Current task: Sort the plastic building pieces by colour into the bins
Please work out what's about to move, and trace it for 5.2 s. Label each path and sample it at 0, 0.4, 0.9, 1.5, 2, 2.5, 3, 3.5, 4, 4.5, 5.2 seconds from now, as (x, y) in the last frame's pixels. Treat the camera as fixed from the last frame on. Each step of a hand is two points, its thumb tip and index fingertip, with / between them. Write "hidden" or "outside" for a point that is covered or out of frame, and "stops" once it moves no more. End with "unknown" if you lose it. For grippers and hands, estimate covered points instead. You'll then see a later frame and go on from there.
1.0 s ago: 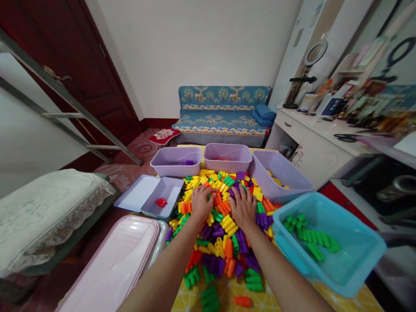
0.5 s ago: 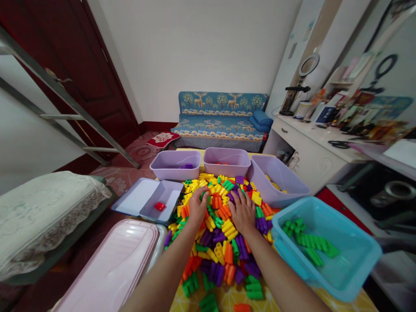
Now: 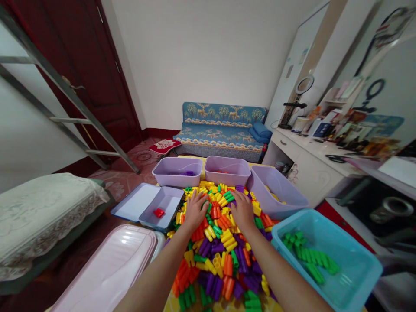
green building piece: (229, 197) (228, 198) (290, 203) hidden hidden hidden hidden hidden hidden hidden hidden
left hand: (208, 202)/(210, 196) (208, 203)/(210, 198) (208, 202)/(210, 198) (207, 203)/(210, 198) (207, 203)/(211, 203) (215, 211)/(221, 205) (214, 209)/(216, 206) (214, 209)/(216, 207) (210, 209)/(213, 208) stops
right hand: (234, 203)/(231, 192) (229, 201)/(226, 195) (287, 205)/(285, 206) (210, 218)/(210, 205) (233, 207)/(237, 198) (225, 213)/(222, 199) (231, 207)/(230, 204) (230, 206)/(228, 209) (233, 208)/(232, 204) (219, 212)/(214, 208) (218, 209)/(215, 204)

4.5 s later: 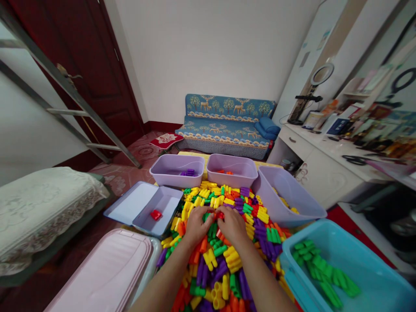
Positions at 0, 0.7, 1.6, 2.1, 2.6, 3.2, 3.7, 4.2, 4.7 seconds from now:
red building piece: (219, 215) (218, 213) (209, 216) (170, 204) stops
yellow building piece: hidden hidden hidden hidden (226, 208) (223, 212) (223, 210) (269, 189) hidden
right hand: (222, 218)/(216, 214) (221, 215)/(217, 209) (212, 212)/(208, 208) (220, 205)/(215, 199) (226, 209)/(223, 205) (228, 214)/(225, 214) (221, 215)/(222, 204) (267, 193)/(271, 187) (240, 213)/(238, 208)

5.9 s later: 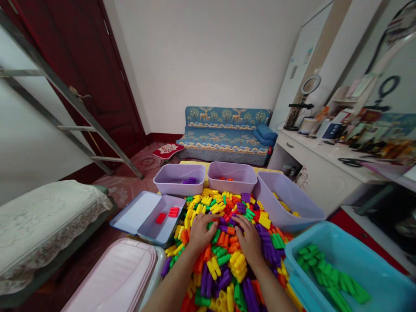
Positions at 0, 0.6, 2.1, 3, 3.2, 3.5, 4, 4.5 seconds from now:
purple building piece: hidden (220, 221) (191, 182) (191, 182) (191, 182) hidden hidden hidden
left hand: (216, 222)/(221, 218) (215, 229)/(225, 215) (187, 178)/(190, 181) (186, 178)/(188, 180) (189, 181)/(191, 181) (199, 211)/(200, 202) (200, 217)/(202, 208) (220, 222)/(220, 212)

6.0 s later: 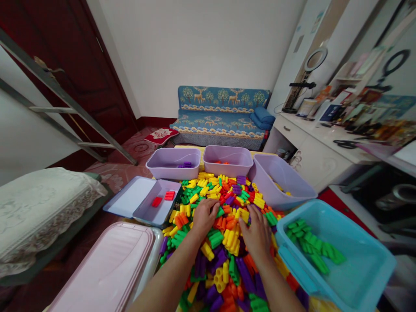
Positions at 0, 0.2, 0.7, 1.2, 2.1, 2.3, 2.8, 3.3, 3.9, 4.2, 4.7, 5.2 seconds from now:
green building piece: (220, 212) (215, 210) (202, 203) stops
green building piece: hidden hidden (215, 238) (215, 238) (215, 238) (215, 238) (215, 237) (238, 205) (291, 206) (311, 227) hidden hidden
left hand: (218, 203)/(222, 203) (218, 202)/(219, 196) (206, 204)/(207, 197) stops
right hand: (242, 217)/(245, 205) (228, 211)/(231, 198) (240, 212)/(233, 208) (223, 221)/(214, 214) (222, 213)/(216, 208) (224, 214)/(218, 207) (216, 243)/(213, 231) (231, 202)/(231, 205) (288, 203)/(289, 203) (323, 217)/(306, 209) (231, 208)/(232, 199) (216, 211)/(210, 201)

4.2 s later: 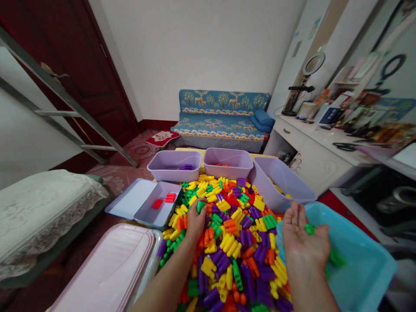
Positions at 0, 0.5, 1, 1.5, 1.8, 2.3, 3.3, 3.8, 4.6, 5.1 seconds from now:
green building piece: (200, 205) (201, 206) (200, 207) (200, 209) (205, 213) hidden hidden hidden hidden hidden
yellow building piece: hidden hidden hidden hidden hidden (211, 196) (281, 184) hidden hidden hidden
left hand: (206, 206)/(207, 202) (206, 206)/(207, 201) (206, 205)/(206, 201) (209, 205)/(208, 204) (204, 203)/(211, 211) (207, 204)/(208, 202) (207, 206)/(209, 203) (208, 205)/(210, 203) (211, 206)/(208, 200) (208, 204)/(206, 206)
right hand: (323, 219)/(305, 212) (231, 210)/(232, 201) (217, 214)/(210, 203) (221, 214)/(219, 203) (230, 209)/(225, 200) (213, 201)/(207, 194) (276, 184)/(278, 188) (237, 195)/(240, 185) (215, 209)/(210, 203) (232, 199)/(235, 191)

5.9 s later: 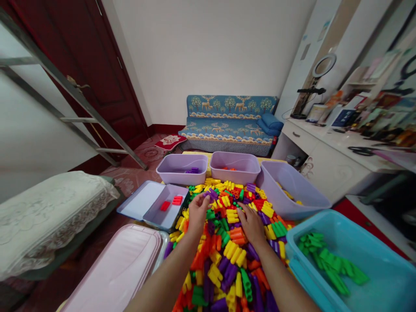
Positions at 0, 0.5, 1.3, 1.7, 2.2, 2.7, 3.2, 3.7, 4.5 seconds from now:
purple building piece: (209, 196) (194, 160) hidden hidden hidden hidden hidden hidden hidden
green building piece: hidden hidden hidden hidden (229, 209) (229, 211) (232, 210) (308, 214) hidden
left hand: (211, 195)/(209, 195) (194, 165)/(193, 160) (201, 220)/(205, 200) (220, 218)/(225, 205) (224, 220)/(231, 202) (221, 218)/(225, 204) (221, 213)/(222, 209) (219, 211)/(218, 210) (219, 208)/(218, 208)
right hand: (239, 209)/(237, 204) (239, 210)/(237, 204) (239, 210)/(238, 204) (238, 211)/(238, 204) (235, 215)/(233, 203) (235, 218)/(233, 214) (239, 215)/(238, 211) (299, 217)/(292, 216) (230, 206)/(229, 192)

